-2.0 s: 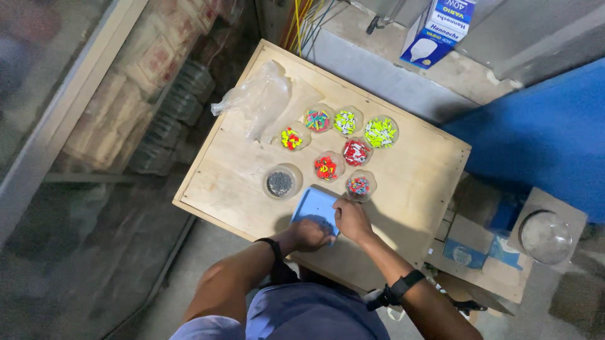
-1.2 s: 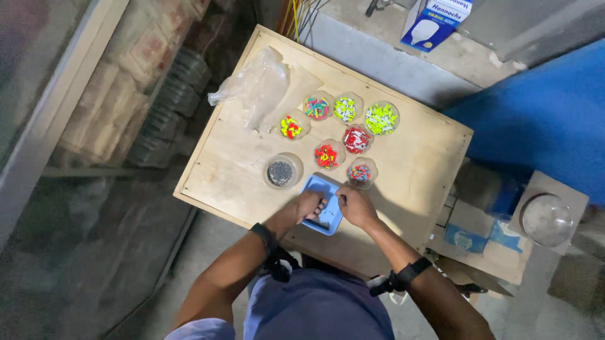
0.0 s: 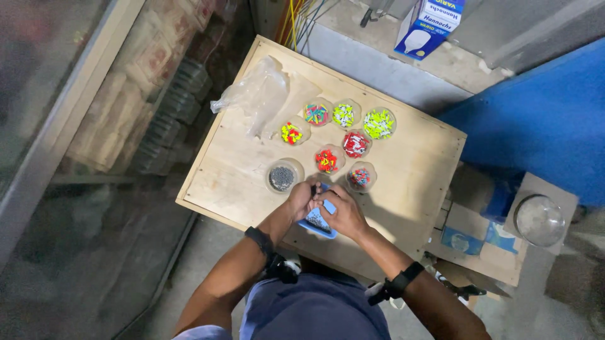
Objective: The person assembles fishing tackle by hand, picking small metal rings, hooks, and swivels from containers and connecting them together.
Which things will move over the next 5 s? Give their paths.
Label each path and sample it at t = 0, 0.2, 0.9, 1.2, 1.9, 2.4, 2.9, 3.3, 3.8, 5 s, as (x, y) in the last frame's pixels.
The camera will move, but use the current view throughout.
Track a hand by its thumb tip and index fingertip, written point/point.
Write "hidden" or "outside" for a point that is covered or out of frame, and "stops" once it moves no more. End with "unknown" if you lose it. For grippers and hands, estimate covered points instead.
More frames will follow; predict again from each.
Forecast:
handful of small dark metal swivels: (313, 191) (314, 190) (305, 185) (292, 178) (270, 173) (267, 170) stops
left hand: (315, 178)/(319, 184) (316, 174)/(319, 184) (310, 167)/(307, 179) (295, 162)/(298, 173) (270, 157)/(288, 160) (266, 154)/(280, 166) (258, 152)/(273, 163) (258, 152)/(275, 161) (265, 154)/(281, 162) (258, 152)/(275, 162)
right hand: (319, 206)/(320, 199) (319, 205)/(320, 199) (317, 197)/(320, 184) (309, 181)/(312, 175) (271, 178)/(269, 169) (281, 175)/(282, 169) (291, 172)/(290, 170) (290, 175)/(287, 171) (269, 178)/(267, 169) (288, 178)/(285, 170)

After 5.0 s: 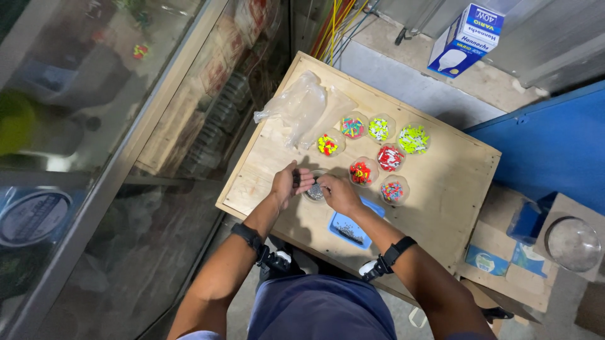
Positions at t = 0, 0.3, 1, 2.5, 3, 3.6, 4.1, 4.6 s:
left hand: (293, 161)/(308, 171) (295, 162)/(310, 172) (303, 160)/(317, 172) (303, 165)/(317, 175) (304, 177)/(311, 179) (306, 182)/(314, 177) (306, 180)/(315, 176) (306, 166)/(321, 176)
right hand: (322, 187)/(319, 180) (321, 188)/(319, 179) (310, 182)/(310, 179) (311, 188)/(310, 184) (325, 186)/(325, 181) (316, 186)/(314, 178) (322, 185)/(319, 178) (311, 187)/(311, 180)

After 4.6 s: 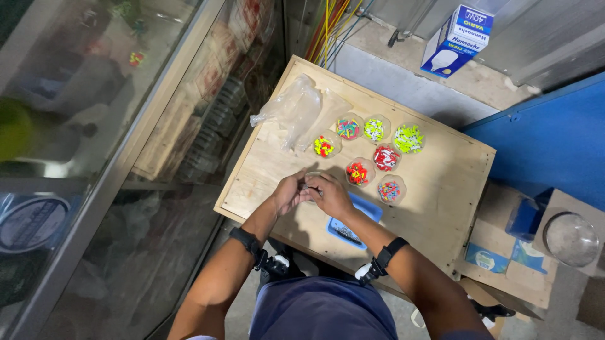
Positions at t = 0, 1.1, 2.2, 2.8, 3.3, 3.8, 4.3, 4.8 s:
left hand: (304, 169)/(319, 179) (306, 181)/(313, 183) (309, 185)/(315, 184) (301, 187)/(311, 181) (298, 185)/(305, 178) (303, 182)/(302, 179) (320, 199)/(324, 189) (351, 176)/(361, 161)
right hand: (309, 190)/(309, 183) (323, 189)/(324, 184) (341, 191)/(341, 190) (343, 209)/(343, 208) (344, 212)/(344, 211) (341, 215)/(341, 213) (342, 213)/(345, 213) (378, 193)/(379, 181)

